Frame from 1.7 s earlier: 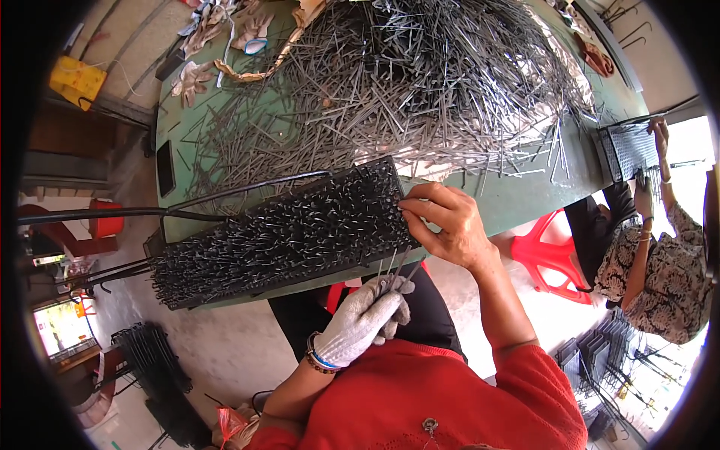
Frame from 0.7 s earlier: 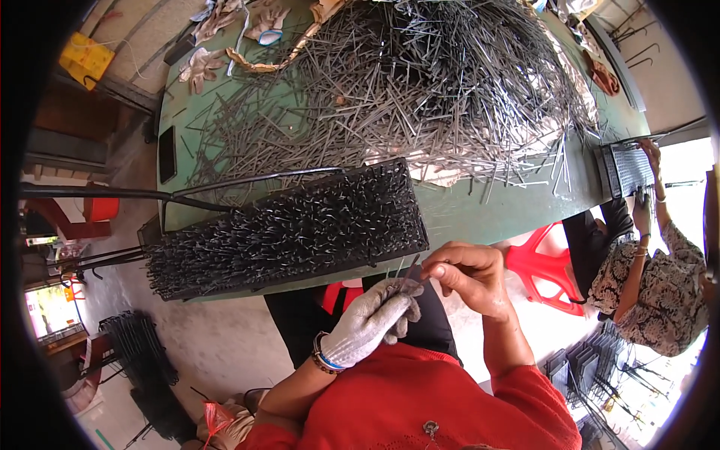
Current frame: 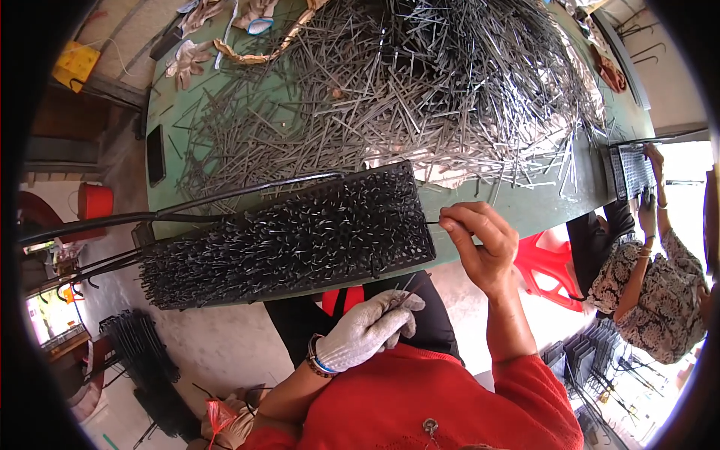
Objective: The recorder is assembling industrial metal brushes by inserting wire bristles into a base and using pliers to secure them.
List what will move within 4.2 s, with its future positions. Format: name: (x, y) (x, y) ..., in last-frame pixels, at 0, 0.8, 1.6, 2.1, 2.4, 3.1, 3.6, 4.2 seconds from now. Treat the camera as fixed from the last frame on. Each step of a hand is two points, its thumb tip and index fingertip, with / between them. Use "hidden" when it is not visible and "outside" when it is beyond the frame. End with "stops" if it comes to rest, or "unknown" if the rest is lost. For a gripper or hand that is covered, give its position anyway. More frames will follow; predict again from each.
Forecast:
small bunch of thin metal strips: (402, 289) (403, 295) (394, 316) (337, 276) hidden hidden hidden hidden
single thin metal strip: (434, 223) (416, 211) hidden hidden hidden hidden hidden hidden
left hand: (404, 313)/(417, 307) (401, 322)/(416, 316) (395, 341)/(410, 334) (326, 222)/(353, 213) (293, 92)/(307, 96) (204, 206)/(243, 162) (174, 328)/(180, 312) (106, 181)/(122, 170)
right hand: (447, 221)/(448, 212) (430, 229)/(426, 209) (454, 217)/(453, 198) (453, 207)/(453, 198) (453, 207)/(452, 202) (454, 205)/(453, 200) (476, 189)/(473, 182) (482, 187)/(489, 176)

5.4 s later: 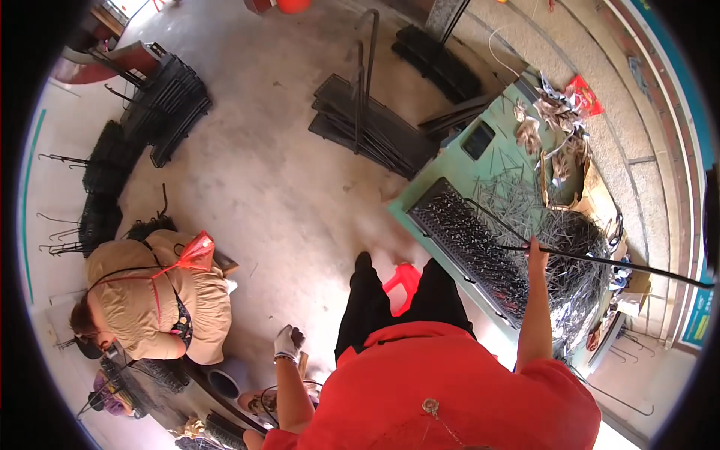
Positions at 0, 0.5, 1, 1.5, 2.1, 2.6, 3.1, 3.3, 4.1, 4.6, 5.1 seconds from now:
black bristled rack with long hook: (472, 247) (466, 241) (458, 247) (456, 258) (414, 262) (413, 247) (389, 233) (356, 211) (275, 105) (219, 79) (248, 53)
left hand: (290, 325)/(291, 324) (286, 305)/(286, 302) (281, 274)/(281, 272) (284, 288)/(284, 286) (244, 276)/(239, 278) (285, 259)/(286, 255) (266, 309)/(269, 310) (242, 296)/(247, 296) (149, 101)/(149, 83) (137, 54)/(155, 47) outside/(202, 2)
right hand: (533, 236)/(526, 245) (528, 233)/(519, 240) (524, 239)/(514, 249) (512, 254)/(506, 268) (460, 257)/(460, 272) (474, 256)/(470, 270) (439, 228)/(438, 241) (397, 197)/(400, 213) (280, 85)/(287, 96) (234, 65)/(240, 74) (229, 53)/(233, 60)

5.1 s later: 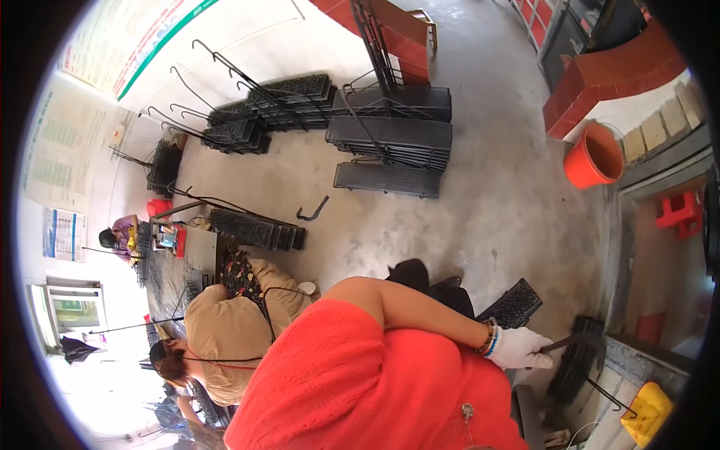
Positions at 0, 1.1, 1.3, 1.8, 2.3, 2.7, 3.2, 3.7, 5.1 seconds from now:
black bristled rack with long hook: (506, 313) (597, 259) (603, 254) (603, 246) (647, 217) (579, 225) (597, 261) (644, 316) (640, 366)
left hand: (549, 364)/(541, 357) (650, 229)/(636, 232) (655, 218)/(640, 219) (659, 186)/(647, 188) (649, 173)/(639, 172) (645, 184)/(637, 183) (663, 222)/(653, 222) (665, 268)/(657, 269) (682, 319)/(678, 319)
right hand: (500, 278)/(494, 286) (563, 281)/(558, 287) (570, 276)/(563, 283) (557, 249)/(559, 255) (532, 249)/(532, 245) (547, 274)/(547, 275) (555, 316)/(557, 315) (475, 355)/(473, 356) (627, 407)/(627, 408)

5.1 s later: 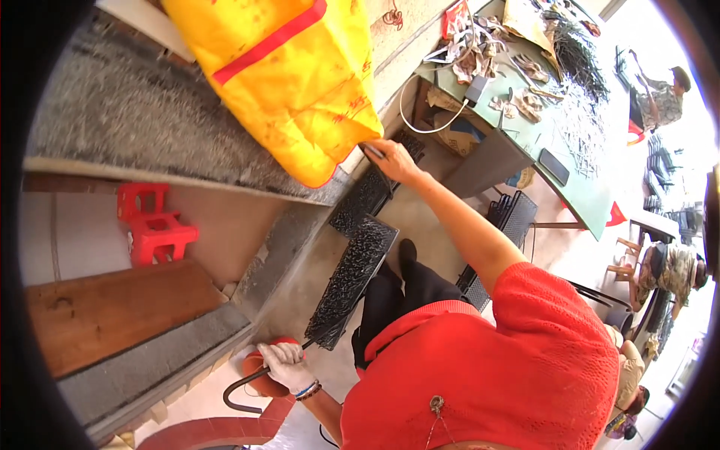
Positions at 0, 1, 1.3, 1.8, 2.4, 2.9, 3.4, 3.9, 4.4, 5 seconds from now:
black bristled rack with long hook: (351, 281) (351, 199) (362, 174) (373, 164) (395, 150) (394, 141) (394, 152) (385, 167) (375, 173) (375, 173)
second black bristled rack with long hook: (374, 189) (390, 171) (394, 168) (396, 155) (403, 147) (403, 142) (404, 143) (396, 152) stops
left hand: (258, 347)/(280, 364) (250, 212)/(264, 237) (262, 187)/(275, 212) (307, 155)/(308, 177) (339, 140)/(342, 161) (344, 140)/(344, 160) (360, 157)/(364, 159) (351, 173)/(353, 171) (339, 203)/(331, 196) (369, 274)/(367, 275)
right hand: (368, 152)/(365, 144) (397, 206)/(392, 199) (398, 206)/(394, 197) (385, 201)/(377, 190) (381, 205)/(369, 192) (372, 200)/(360, 186) (379, 191)/(369, 181) (431, 192)/(430, 191) (485, 135)/(480, 119) (477, 102)/(462, 89)

